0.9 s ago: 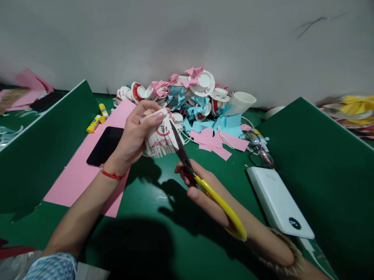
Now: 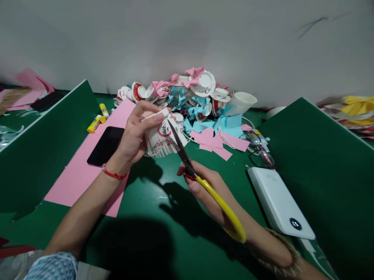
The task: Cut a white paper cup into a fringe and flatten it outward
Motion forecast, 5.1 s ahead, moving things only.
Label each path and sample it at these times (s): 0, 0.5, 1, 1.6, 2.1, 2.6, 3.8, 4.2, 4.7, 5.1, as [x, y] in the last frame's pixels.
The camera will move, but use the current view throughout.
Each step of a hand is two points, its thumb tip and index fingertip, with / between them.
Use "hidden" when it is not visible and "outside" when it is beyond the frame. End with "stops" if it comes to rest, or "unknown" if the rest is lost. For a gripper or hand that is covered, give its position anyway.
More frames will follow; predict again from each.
white paper cup with red print and cut fringe: [164, 135] [165, 135] [165, 136] [165, 135] [165, 135] [154, 125] [161, 133] [168, 134] [172, 137] [174, 138]
scissors with yellow and red handles: [200, 181] [200, 181] [200, 182] [200, 181] [199, 181] [195, 182] [210, 186] [210, 185] [215, 186] [216, 186]
left hand: [165, 114]/[156, 115] [165, 114]/[156, 115] [167, 117]/[158, 116] [168, 114]/[159, 117] [168, 116]/[158, 116] [156, 105]/[149, 101] [159, 102]/[162, 117] [168, 109]/[169, 118] [175, 115]/[180, 110] [178, 115]/[181, 110]
right hand: [186, 180]/[180, 180] [184, 179]/[185, 187] [181, 177]/[188, 189] [180, 175]/[192, 191] [179, 175]/[192, 190] [176, 192]/[174, 176] [190, 186]/[185, 184] [189, 182]/[184, 183] [193, 180]/[186, 183] [198, 181]/[186, 183]

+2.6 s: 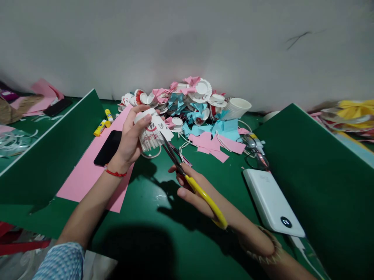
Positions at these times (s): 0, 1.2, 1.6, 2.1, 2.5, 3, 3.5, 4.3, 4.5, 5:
white paper cup with red print and cut fringe: [153, 131] [160, 137] [166, 138] [169, 141] stops
scissors with yellow and red handles: [189, 180] [201, 183] [202, 183] [205, 183] stops
left hand: [154, 115]/[149, 110] [157, 110]/[160, 123] [166, 116]/[167, 124] [171, 122]/[175, 118] stops
right hand: [171, 188]/[171, 175] [183, 183]/[180, 182] [183, 179]/[180, 181] [186, 178]/[182, 181] [190, 178]/[181, 181] [188, 178]/[182, 181] [188, 178]/[182, 182] [189, 178]/[184, 184] [190, 177]/[186, 186] [188, 177]/[188, 188]

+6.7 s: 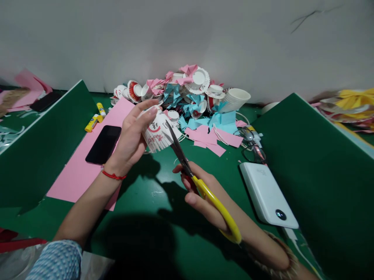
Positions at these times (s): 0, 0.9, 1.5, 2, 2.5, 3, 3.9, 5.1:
scissors with yellow and red handles: [196, 181] [197, 181] [197, 182] [197, 181] [198, 182] [197, 183] [197, 184] [186, 176]
left hand: [157, 110]/[158, 104] [162, 113]/[159, 109] [163, 113]/[161, 110] [164, 114]/[160, 110] [165, 113]/[160, 111] [163, 114]/[157, 114] [162, 116]/[157, 117] [161, 115]/[155, 112]
right hand: [180, 192]/[177, 180] [183, 190]/[176, 179] [184, 189]/[175, 178] [183, 188]/[175, 178] [185, 183]/[176, 180] [182, 181]/[179, 184] [177, 178]/[184, 190] [175, 180]/[176, 177]

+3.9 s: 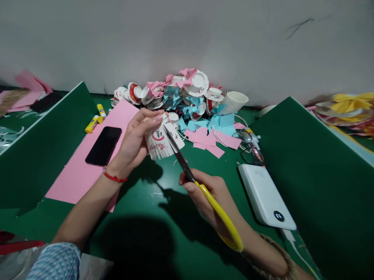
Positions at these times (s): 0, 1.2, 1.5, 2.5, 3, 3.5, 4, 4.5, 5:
white paper cup with red print and cut fringe: [162, 138] [153, 135] [145, 128] [148, 130] [149, 133] [147, 133] [146, 134] [135, 126] [155, 136]
scissors with yellow and red handles: [197, 185] [186, 177] [191, 181] [181, 187] [181, 187] [181, 187] [178, 185] [187, 202] [192, 187]
left hand: [163, 119]/[158, 119] [161, 117]/[155, 114] [143, 104]/[139, 103] [146, 104]/[144, 105] [151, 100]/[144, 106] [146, 106]/[143, 105] [144, 110]/[143, 105] [127, 101]/[130, 95] [155, 112]/[158, 107]
right hand: [178, 180]/[184, 192] [175, 181]/[175, 179] [177, 180]/[182, 188] unknown

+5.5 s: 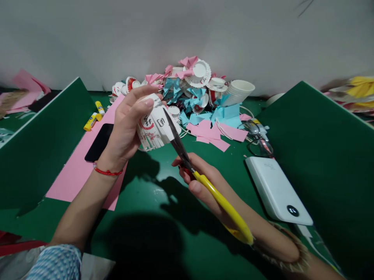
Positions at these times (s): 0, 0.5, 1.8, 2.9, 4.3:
left hand: [153, 97]/[158, 91] [152, 97]/[155, 91] [151, 99]/[154, 90] [154, 100]/[153, 99] [153, 97]/[149, 108]
right hand: [189, 183]/[175, 171] [191, 184]/[175, 173] [192, 186]/[174, 173] [185, 178]/[176, 173] [176, 177]/[184, 185]

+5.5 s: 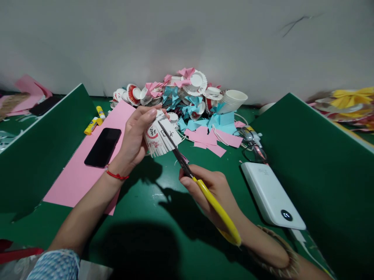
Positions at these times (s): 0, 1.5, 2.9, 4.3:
right hand: [175, 176]/[188, 190] [187, 195]/[174, 175] [181, 184]/[178, 180] [175, 178]/[189, 187]

